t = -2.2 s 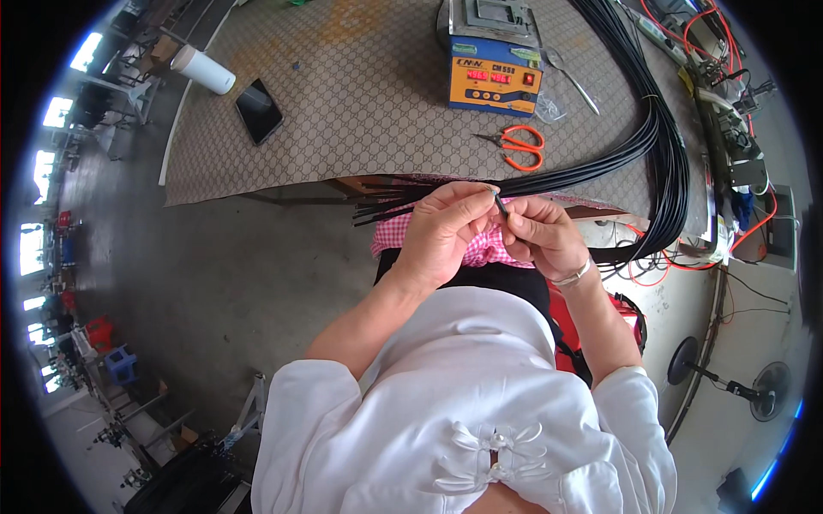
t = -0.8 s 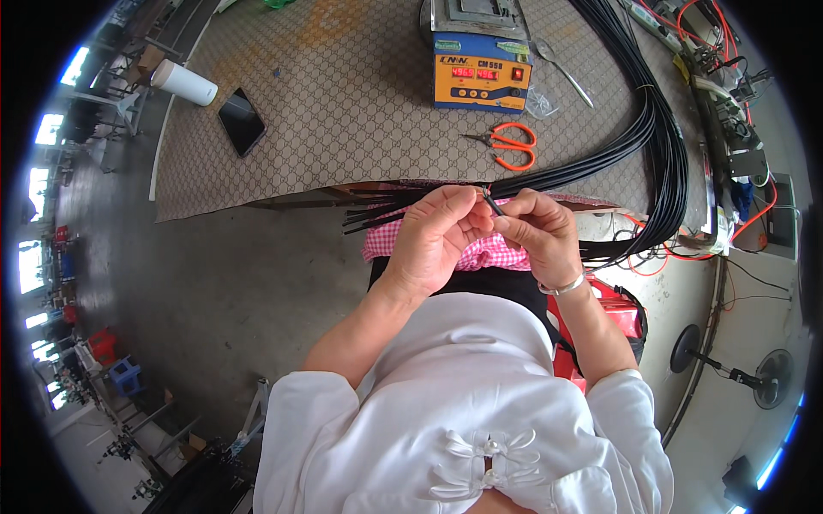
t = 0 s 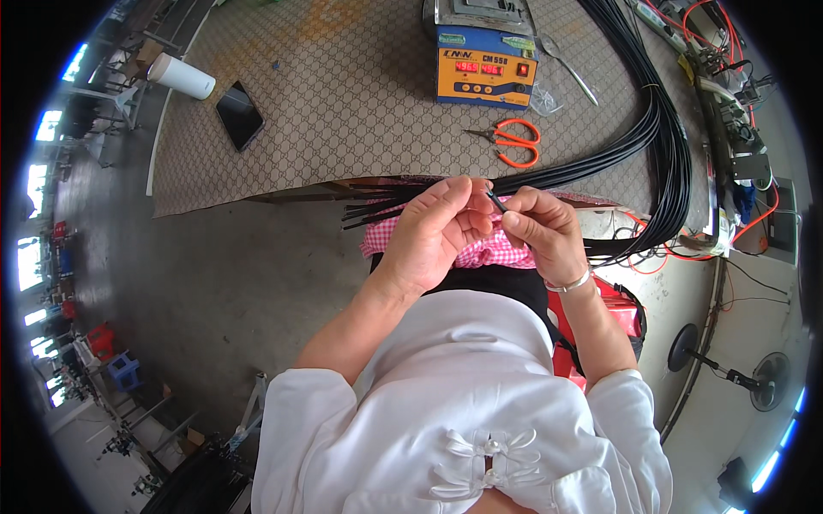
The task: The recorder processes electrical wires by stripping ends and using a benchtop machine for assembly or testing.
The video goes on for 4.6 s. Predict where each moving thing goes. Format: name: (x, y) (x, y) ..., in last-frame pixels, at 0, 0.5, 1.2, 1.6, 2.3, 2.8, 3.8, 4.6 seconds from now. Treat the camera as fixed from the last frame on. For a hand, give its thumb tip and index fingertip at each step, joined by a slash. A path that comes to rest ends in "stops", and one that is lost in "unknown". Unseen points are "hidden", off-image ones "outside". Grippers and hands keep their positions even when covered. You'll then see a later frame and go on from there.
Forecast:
black cable with stripped end: (498, 203) (504, 205) (511, 200) (508, 189) (552, 132) (563, 109) (543, 29) (503, 7)
left hand: (458, 181)/(483, 187) (465, 183)/(484, 192) (474, 176)/(493, 187) (475, 165)/(491, 176) (474, 149)/(491, 154) (474, 168)/(486, 172) (465, 173)/(472, 173) (457, 171)/(460, 173)
right hand: (510, 216)/(506, 213) (522, 203)/(506, 218) (529, 197)/(514, 215) (527, 188)/(514, 206) (564, 136)/(561, 141) (573, 108)/(575, 110) (561, 29)/(560, 28) (517, 0)/(512, 1)

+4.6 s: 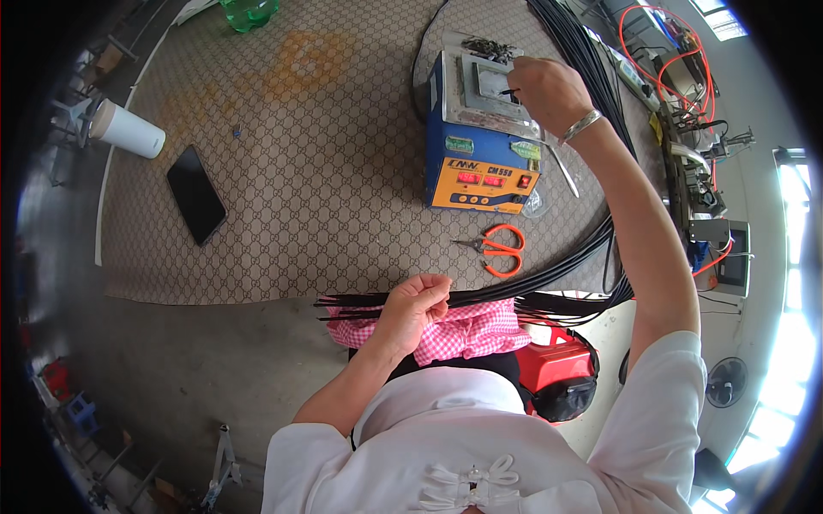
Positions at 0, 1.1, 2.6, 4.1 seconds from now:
black cable with stripped end: (511, 91) (508, 91) (523, 160) (507, 238)
left hand: (445, 284)/(447, 284) (442, 281)/(448, 283) (452, 202)/(468, 197) (475, 211)/(498, 225)
right hand: (528, 86)/(521, 85) (522, 85)/(527, 90) (529, 176)/(531, 163) (509, 243)/(509, 233)

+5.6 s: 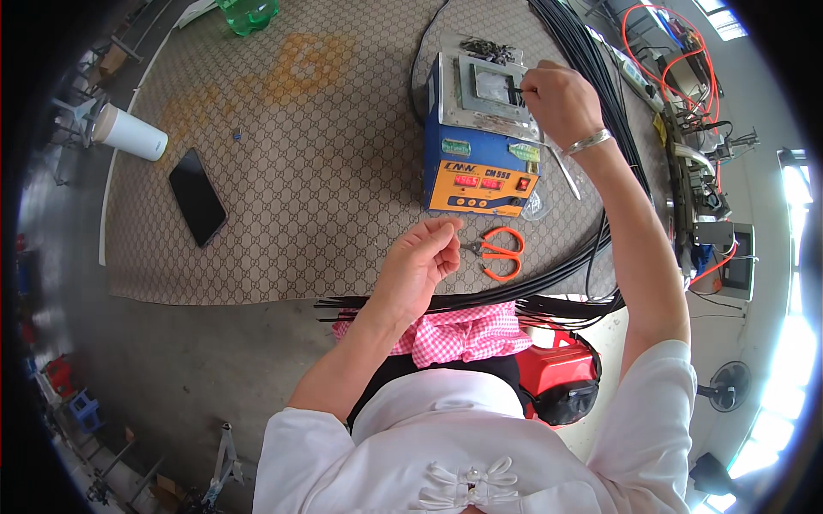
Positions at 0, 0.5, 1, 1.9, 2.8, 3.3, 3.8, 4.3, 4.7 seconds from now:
black cable with stripped end: (518, 91) (507, 95) (515, 106) (523, 243) (520, 254) (523, 275) (536, 317) hidden hidden
left hand: (445, 228)/(457, 224) (444, 228)/(454, 225) (456, 234)/(466, 228) (504, 232)/(516, 229) (497, 233)/(518, 236) (522, 277)/(529, 263) (483, 324)/(486, 312) (485, 322)/(487, 312) (496, 310)/(498, 300)
right hand: (535, 85)/(530, 87) (523, 89)/(521, 92) (527, 113)/(529, 110) (521, 247)/(522, 238) (517, 259)/(519, 248) (521, 281)/(523, 274) (534, 315)/(536, 310) (573, 275)/(562, 286) (570, 248)/(561, 253)

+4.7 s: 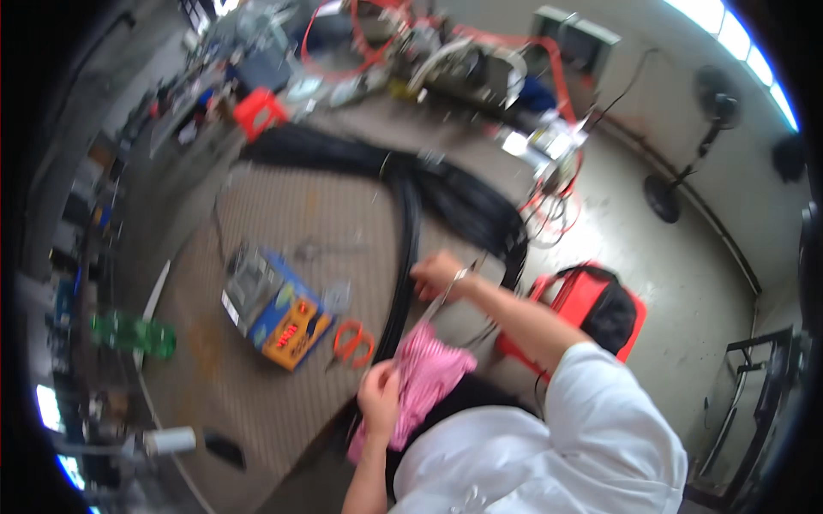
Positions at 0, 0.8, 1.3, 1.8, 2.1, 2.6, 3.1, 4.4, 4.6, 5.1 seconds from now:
black cable with stripped end: (435, 306) (402, 374) (388, 407) (395, 432) (388, 421) (392, 420) (361, 402) (363, 390) (366, 399) (362, 403)
left hand: (395, 373)/(392, 365) (363, 429)/(364, 426) (366, 453)/(372, 451) (394, 445)/(390, 438) (379, 432)/(379, 425) (384, 433)/(377, 424) (350, 411)/(348, 403) (340, 404)/(346, 396) (348, 407)/(349, 399) (344, 409)/(346, 403)
right hand: (414, 271)/(416, 280) (400, 323)/(400, 307) (410, 393)/(406, 385) (408, 428)/(404, 421) (398, 419)/(397, 410) (404, 416)/(402, 410) (375, 401)/(379, 403) (382, 387)/(385, 390) (384, 394)/(388, 397) (378, 399)/(379, 405)

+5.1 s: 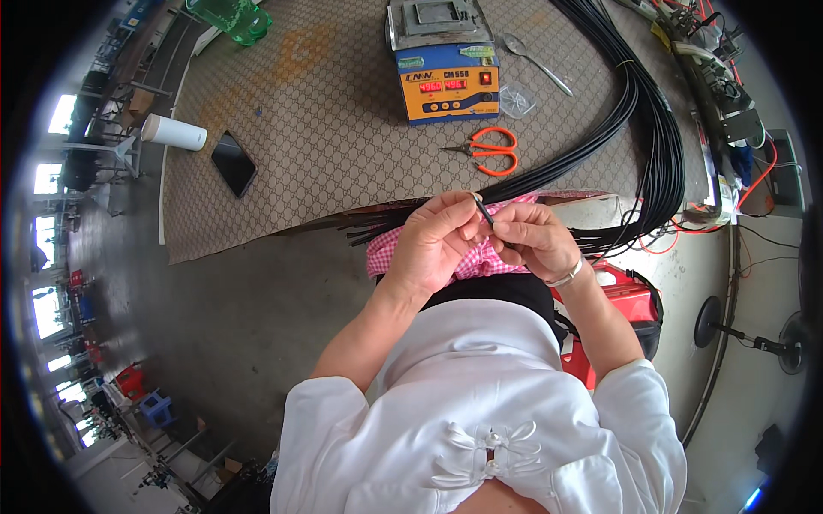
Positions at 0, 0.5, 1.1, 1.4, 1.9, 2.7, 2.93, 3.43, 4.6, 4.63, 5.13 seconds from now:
black cable with stripped end: (485, 212) (480, 211) (477, 213) (476, 210) (473, 209) (469, 208) stops
left hand: (463, 202)/(471, 197) (460, 203)/(464, 197) (461, 203)/(465, 198) (442, 194)/(459, 200) (440, 196)/(455, 201) (444, 194)/(454, 197) (446, 195)/(455, 196) (440, 196)/(452, 199) (445, 200)/(454, 192) stops
right hand: (502, 222)/(495, 229) (495, 227)/(496, 230) (490, 223)/(487, 228) (492, 222)/(489, 225) (488, 222)/(484, 224) (484, 224)/(482, 223) (483, 220)/(480, 218) (483, 219)/(482, 219) (477, 218)/(480, 221) stops

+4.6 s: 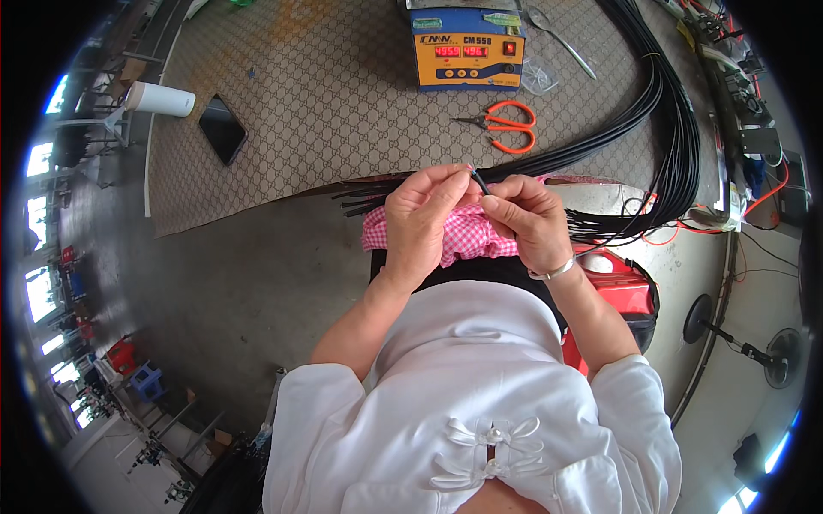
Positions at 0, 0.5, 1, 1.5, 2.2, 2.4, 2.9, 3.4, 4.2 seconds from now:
black cable with stripped end: (481, 185) (480, 189) (477, 187) (486, 187) (491, 186) (491, 186) (485, 186) (493, 177) (556, 82)
left hand: (459, 177)/(468, 169) (460, 180)/(466, 173) (452, 176)/(458, 182) (443, 164)/(472, 172) (453, 163)/(474, 176) (454, 165)/(472, 177) (453, 165)/(470, 172) (450, 149)/(475, 163) (452, 158)/(465, 162)
right hand: (490, 199)/(493, 202) (489, 204)/(492, 205) (487, 202)/(491, 203) (501, 192)/(493, 199) (511, 187)/(499, 204) (510, 187)/(499, 204) (503, 191)/(495, 202) (512, 182)/(502, 190) (571, 83)/(573, 86)

